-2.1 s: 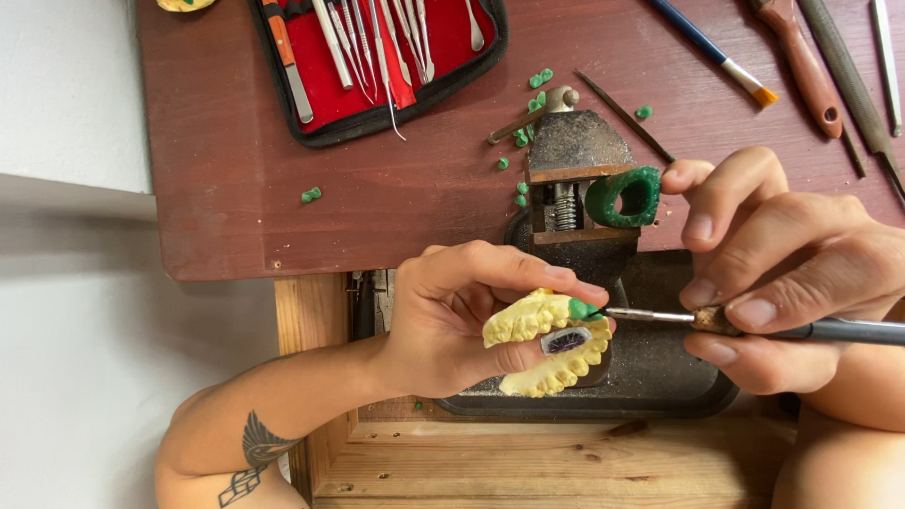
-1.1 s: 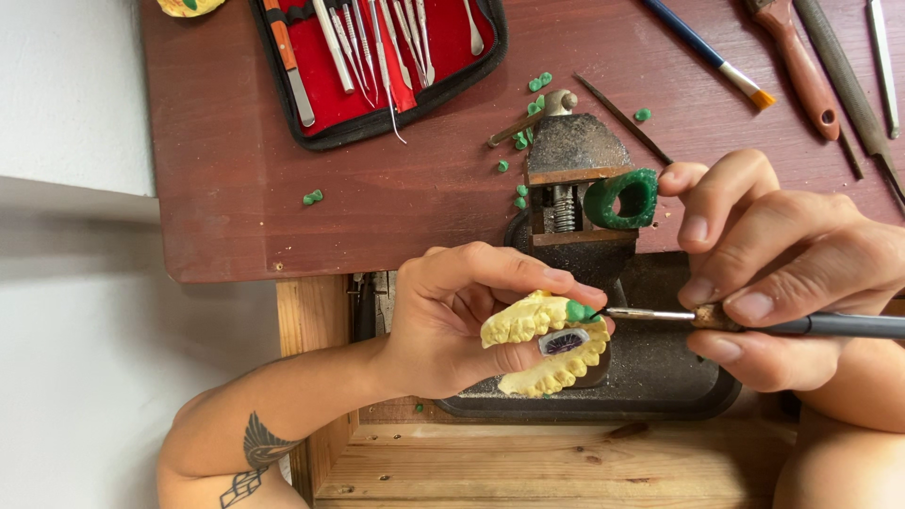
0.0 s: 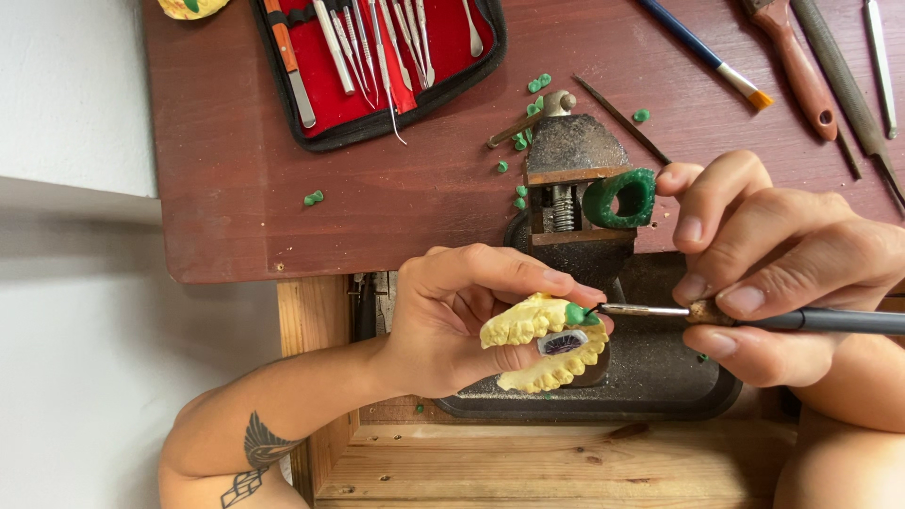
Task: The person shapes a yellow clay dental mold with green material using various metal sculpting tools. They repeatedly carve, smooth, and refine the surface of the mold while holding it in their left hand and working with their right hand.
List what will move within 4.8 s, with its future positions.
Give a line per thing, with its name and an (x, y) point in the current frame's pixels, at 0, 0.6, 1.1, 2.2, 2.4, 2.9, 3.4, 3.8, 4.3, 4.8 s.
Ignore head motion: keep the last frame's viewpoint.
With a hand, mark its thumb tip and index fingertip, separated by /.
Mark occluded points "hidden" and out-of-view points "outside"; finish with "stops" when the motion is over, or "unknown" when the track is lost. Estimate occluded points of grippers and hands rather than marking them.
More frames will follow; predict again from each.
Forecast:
black corded electric wax pen: (771, 318) (793, 306) outside (789, 280) (844, 308) (868, 333) (832, 252) (812, 255) (788, 259) hidden
left hand: (534, 355)/(555, 286) (541, 358)/(563, 287) (550, 343)/(573, 284) (549, 353)/(565, 283) (548, 356)/(562, 291) (553, 356)/(563, 294) (553, 356)/(566, 290) (557, 356)/(571, 290) (549, 349)/(561, 283) (553, 342)/(563, 278)
right hand: (704, 333)/(739, 312) (725, 326)/(769, 294) (897, 271)/outside (803, 323)/(758, 271) (813, 334)/(773, 326) (844, 334)/(837, 304) (815, 284)/(822, 232) (780, 258)/(775, 218) (857, 334)/(865, 334) (773, 255)/(806, 249)

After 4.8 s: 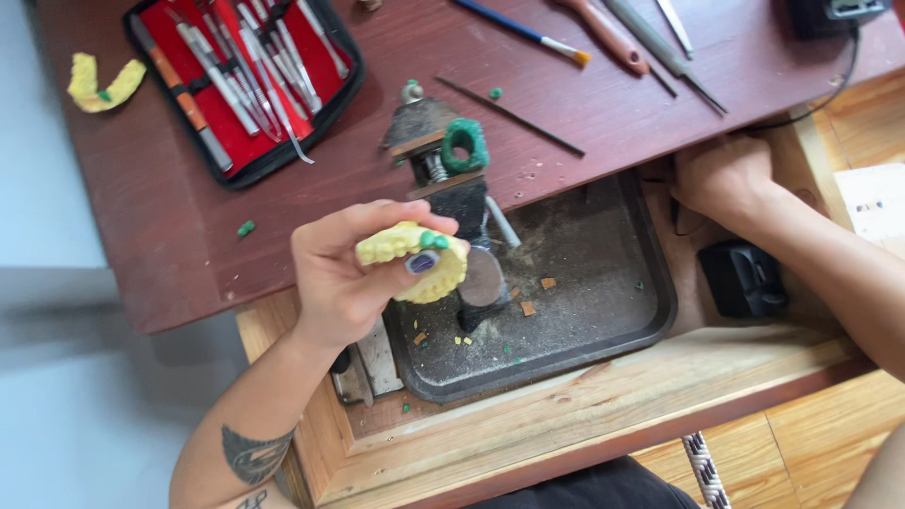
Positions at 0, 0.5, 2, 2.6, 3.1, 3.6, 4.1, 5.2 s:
yellow dental mold with green wax: (416, 259) (420, 252) (404, 277) (394, 274) (402, 275) (403, 276) (396, 282) (400, 283)
thin dark needle file: (511, 116) (511, 116) (493, 230) (499, 227) (503, 230) (489, 270) (499, 232) (499, 247)
left hand: (427, 264)/(420, 213) (423, 265)/(424, 194) (427, 310)/(429, 252) (417, 308)/(414, 254) (424, 306)/(422, 254) (426, 309)/(425, 256) (415, 316)/(417, 263) (423, 317)/(422, 267)
right hand: (656, 179)/(681, 168) (602, 231)/(603, 212) (530, 223)/(501, 244) (524, 225)/(509, 238) (525, 236)/(505, 240) (525, 287)/(495, 279) (521, 230)/(508, 242) (525, 254)/(505, 249)

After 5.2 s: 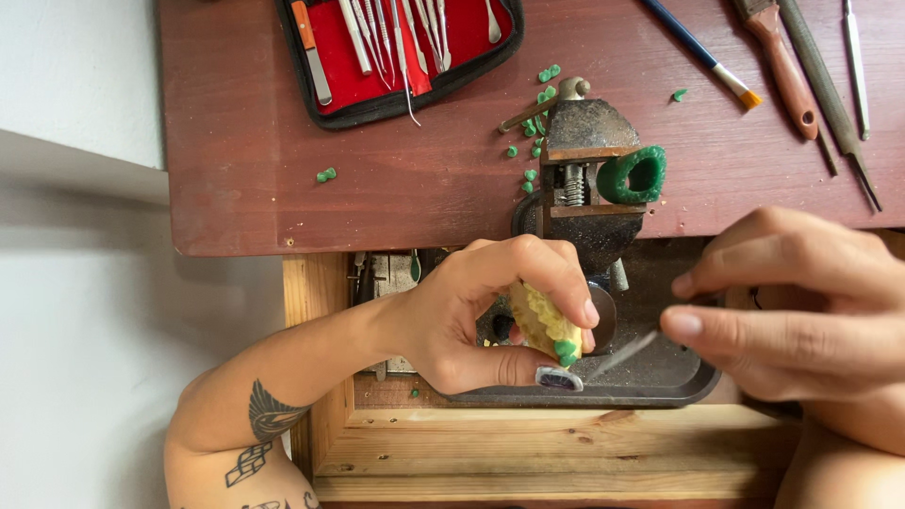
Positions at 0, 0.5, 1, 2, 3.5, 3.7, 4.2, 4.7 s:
thin dark needle file: (679, 320) (660, 300) (655, 298) (626, 336) (631, 334) (691, 332) (651, 298) (647, 315)
left hand: (561, 367)/(585, 316) (551, 374)/(578, 318) (550, 375)/(577, 323) (570, 355)/(583, 314) (572, 359)/(588, 311) (556, 372)/(585, 322) (542, 378)/(572, 322) (561, 359)/(584, 308)
right hand: (692, 331)/(671, 317) (670, 312)/(648, 299) (666, 308)/(641, 301) (653, 346)/(617, 337) (654, 349)/(623, 336) (701, 339)/(692, 337) (658, 308)/(640, 301) (665, 325)/(637, 314)

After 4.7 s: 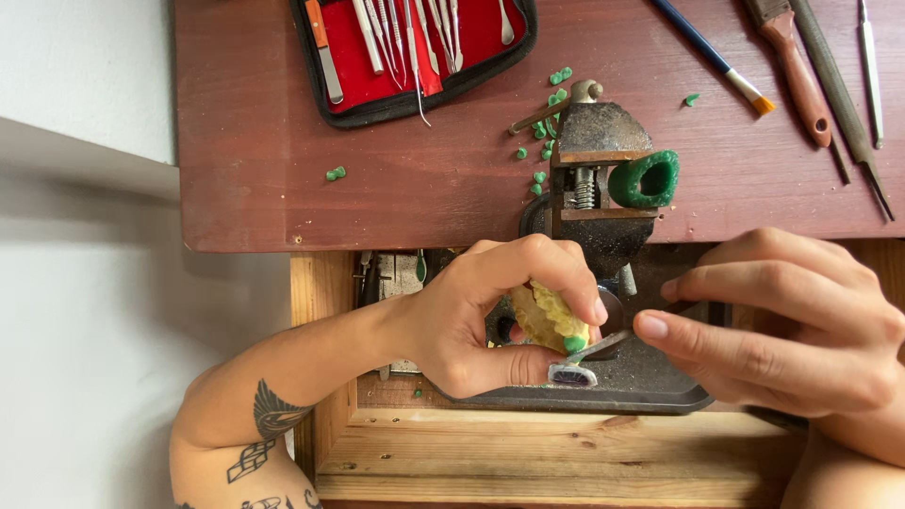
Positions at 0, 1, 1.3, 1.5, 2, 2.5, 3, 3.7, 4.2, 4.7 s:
yellow dental mold with green wax: (550, 317) (539, 281) (537, 314) stops
thin dark needle file: (656, 320) (691, 261) (685, 274) (674, 277) (659, 276) (684, 289) (675, 290) (684, 316) stops
left hand: (569, 362)/(593, 311) (578, 301)/(579, 265) (580, 332)/(568, 297) (583, 331)/(575, 306) (583, 329)/(571, 304) (577, 331)/(579, 300) (577, 334)/(571, 299) stops
right hand: (674, 330)/(645, 318) (702, 263)/(696, 252) (700, 278)/(679, 268) (685, 280)/(667, 276) (669, 277)/(650, 275) (702, 306)/(677, 294) (711, 317)/(661, 292) (769, 331)/(675, 301) (747, 329)/(671, 298) (735, 334)/(671, 299)

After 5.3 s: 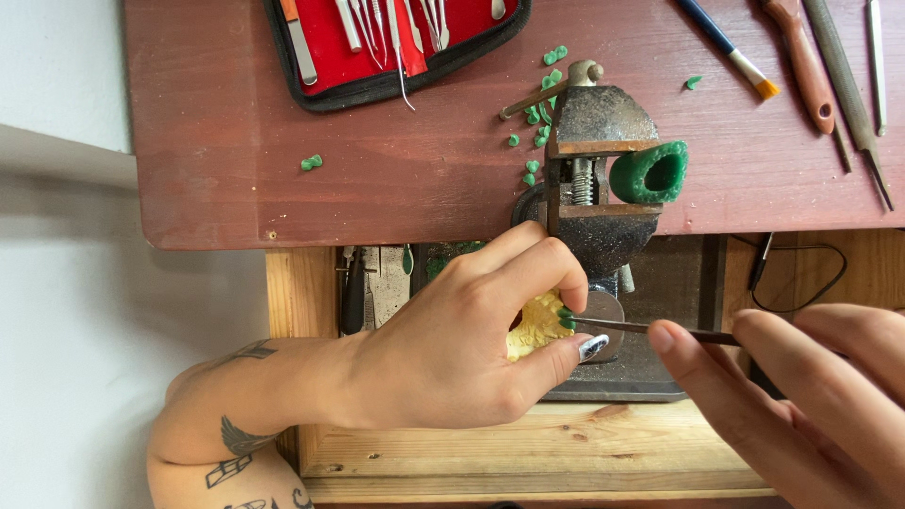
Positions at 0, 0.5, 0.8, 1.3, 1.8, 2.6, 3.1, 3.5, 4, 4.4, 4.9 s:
yellow dental mold with green wax: (540, 324) (541, 324) (539, 324) (539, 324) (540, 327) (539, 325) (546, 367) (536, 342) (533, 336) stops
thin dark needle file: (687, 334) (691, 331) (705, 333) (687, 324) (685, 327) (695, 328) (691, 319) (660, 300) (653, 298) (651, 295) (630, 320)
left hand: (576, 345)/(572, 309) (576, 345)/(572, 309) (578, 344)/(570, 309) (575, 344)/(571, 308) (576, 346)/(572, 311) (579, 347)/(571, 312) (606, 391)/(588, 343) (585, 365)/(580, 328) (576, 357)/(572, 324) stops
right hand: (716, 345)/(663, 324) (715, 334)/(676, 320) (749, 406)/(695, 319) (759, 337)/(671, 307) (739, 350)/(666, 309) (736, 350)/(678, 308) (716, 313)/(676, 326) (709, 301)/(643, 311) (701, 310)/(637, 313) (694, 308)/(632, 308) (638, 330)/(607, 328)

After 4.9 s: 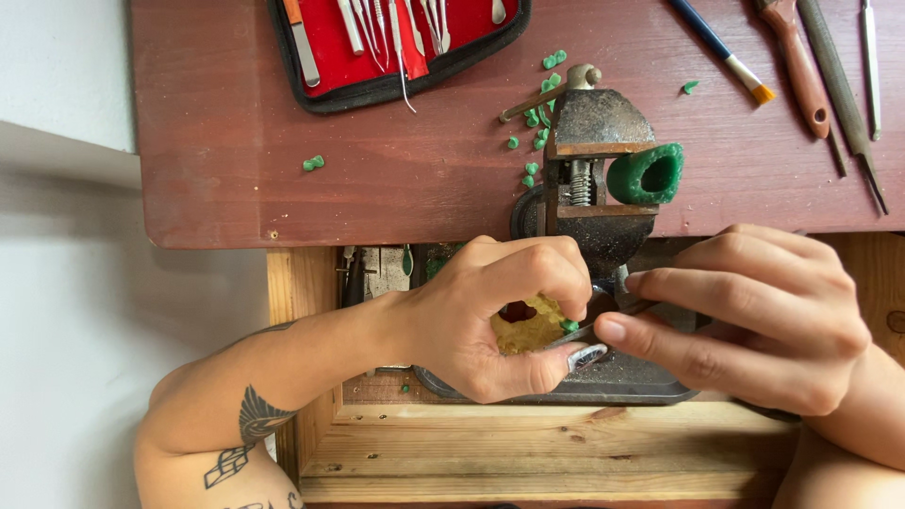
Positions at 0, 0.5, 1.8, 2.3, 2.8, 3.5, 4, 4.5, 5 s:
yellow dental mold with green wax: (532, 324) (537, 323) (610, 342) (595, 333) (594, 333) (592, 325) (593, 324) (587, 324) (589, 365)
thin dark needle file: (628, 312) (686, 285) (720, 282) (697, 299) (686, 332) (717, 323) (737, 301) (695, 305) (725, 275)
left hand: (576, 346)/(572, 313) (578, 366)/(582, 294) (601, 398)/(624, 356) (611, 385)/(606, 346) (609, 387)/(609, 347) (613, 367)/(613, 332) (619, 364)/(612, 335) (608, 367)/(599, 329) (606, 416)/(598, 375)
right hand: (635, 323)/(605, 321) (694, 303)/(674, 296) (690, 326)/(807, 301) (706, 303)/(668, 305) (718, 325)/(661, 332) (704, 331)/(654, 336) (768, 279)/(699, 308) (721, 293)/(661, 309) (728, 268)/(707, 291)

